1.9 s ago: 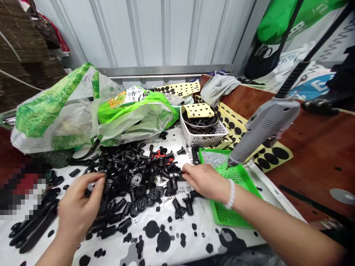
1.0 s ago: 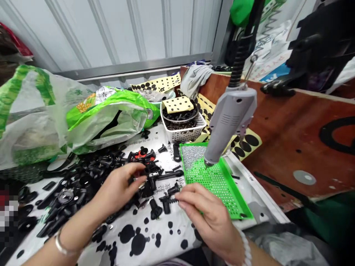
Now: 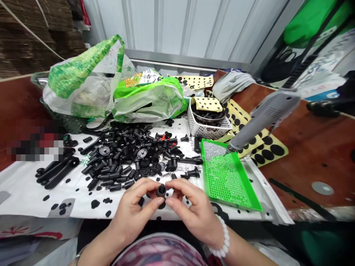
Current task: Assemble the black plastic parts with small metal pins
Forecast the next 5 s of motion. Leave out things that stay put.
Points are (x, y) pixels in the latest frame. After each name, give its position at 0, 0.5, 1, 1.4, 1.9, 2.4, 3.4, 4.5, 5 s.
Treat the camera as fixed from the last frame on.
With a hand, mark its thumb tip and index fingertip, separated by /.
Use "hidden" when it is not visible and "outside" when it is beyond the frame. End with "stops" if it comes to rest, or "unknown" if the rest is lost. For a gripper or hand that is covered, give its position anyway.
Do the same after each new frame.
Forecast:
black plastic sleeve: (161, 191) (160, 193) (163, 192) (164, 197) (161, 204) (162, 199) (164, 201) (161, 207) (144, 193)
left hand: (160, 196)/(162, 190) (152, 195)/(156, 191) (155, 191)/(155, 191) (150, 198)/(154, 199) (148, 207)/(157, 206) (149, 200)/(153, 202) (160, 198)/(156, 202) (151, 209)/(156, 210) (131, 194)/(134, 195)
right hand: (169, 198)/(165, 185) (165, 197)/(159, 186) (170, 196)/(164, 185) (168, 200)/(162, 194) (164, 198)/(160, 206) (164, 199)/(158, 199) (170, 204)/(163, 198) (163, 202)/(162, 210) (161, 192)/(153, 191)

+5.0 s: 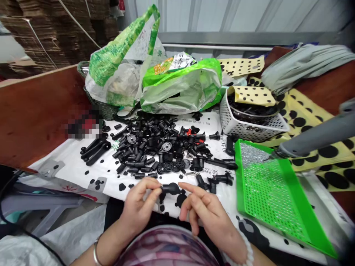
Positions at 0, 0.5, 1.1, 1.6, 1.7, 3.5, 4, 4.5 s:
black plastic sleeve: (168, 189) (137, 158) hidden hidden hidden hidden hidden hidden
left hand: (155, 187)/(158, 188) (144, 156)/(142, 152) (147, 169)/(147, 166) (217, 232)/(224, 212) (222, 233)/(226, 208) (183, 138)/(182, 139) (181, 122)/(180, 117) (186, 128)/(186, 124)
right hand: (187, 193)/(177, 189) (217, 169)/(212, 161) (222, 157)/(222, 151) (205, 155)/(205, 151) (203, 153)/(203, 150) (196, 199)/(190, 197) unknown

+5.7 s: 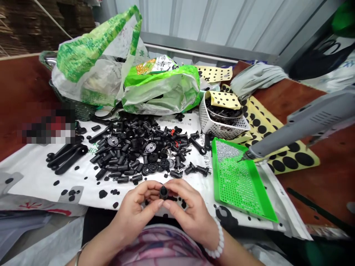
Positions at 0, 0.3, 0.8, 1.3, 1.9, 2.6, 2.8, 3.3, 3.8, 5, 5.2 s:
black plastic sleeve: (164, 192) (165, 191) (167, 191) (167, 193) (167, 196) (168, 209) (170, 202) (166, 200) (167, 208) (170, 204) (170, 204)
left hand: (160, 199)/(161, 189) (156, 200)/(160, 188) (160, 193)/(163, 190) (159, 197)/(162, 195) (158, 196)/(157, 199) (157, 207)/(163, 211) (157, 203)/(161, 207) (164, 197)/(157, 207) (166, 205)/(159, 214) (160, 204)/(159, 213) (159, 206)/(159, 213)
right hand: (168, 201)/(163, 190) (166, 198)/(161, 188) (167, 196)/(162, 188) (169, 197)/(162, 187) (173, 200)/(166, 190) (173, 204)/(164, 210) (172, 205)/(166, 201) (178, 209)/(166, 204) (179, 213)/(168, 207) (172, 206)/(164, 205) (170, 203)/(163, 204)

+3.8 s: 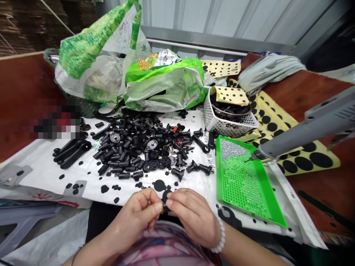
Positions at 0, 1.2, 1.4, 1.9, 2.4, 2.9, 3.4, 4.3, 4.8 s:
black plastic sleeve: (165, 206) (169, 202) (169, 202) (154, 189) (150, 187) (156, 195) (160, 188) (149, 195) (150, 191)
left hand: (165, 203)/(158, 212) (159, 202)/(158, 211) (158, 203)/(158, 211) (145, 185)/(143, 190) (141, 188)/(142, 190) (153, 189)/(148, 198) (151, 189)/(150, 195) (142, 191)/(140, 197) (143, 191)/(141, 199)
right hand: (178, 211)/(167, 205) (171, 204)/(164, 203) (169, 200)/(163, 201) (172, 194)/(164, 181) (153, 186)/(149, 185) (161, 199)/(154, 193) (159, 195)/(156, 185) (154, 199)/(147, 192) (151, 195)/(147, 189)

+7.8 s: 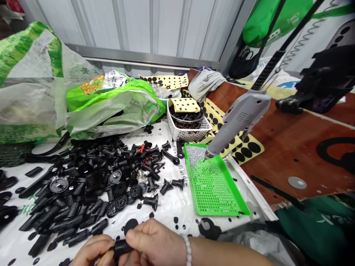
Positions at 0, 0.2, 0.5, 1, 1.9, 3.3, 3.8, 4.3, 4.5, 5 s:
black plastic sleeve: (122, 247) (114, 247) (70, 255) outside (34, 223) hidden hidden hidden hidden hidden
black plastic sleeve: hidden hidden hidden hidden hidden hidden hidden (171, 232) (172, 221) (166, 224)
thin dark pin: hidden hidden hidden hidden hidden hidden hidden (151, 147) (152, 179) (151, 221)
right hand: (125, 231)/outside (117, 232)/outside (118, 230)/(121, 244) (181, 142)/(184, 142) (161, 184)/(155, 174) unknown

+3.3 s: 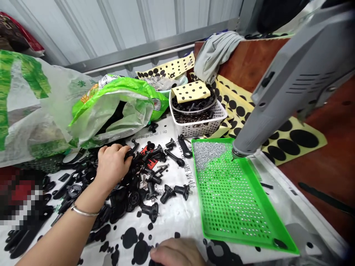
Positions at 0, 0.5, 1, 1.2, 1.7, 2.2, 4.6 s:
black plastic sleeve: hidden hidden (160, 258) (164, 243) (154, 248) (156, 261) hidden
thin dark pin: hidden hidden (144, 152) (142, 190) (139, 239) (144, 262) hidden
left hand: (132, 155)/(132, 149) (155, 162)/(153, 167) (144, 154)/(144, 157) (137, 180)/(140, 186) (131, 233)/(135, 229) (142, 262)/(146, 251) unknown

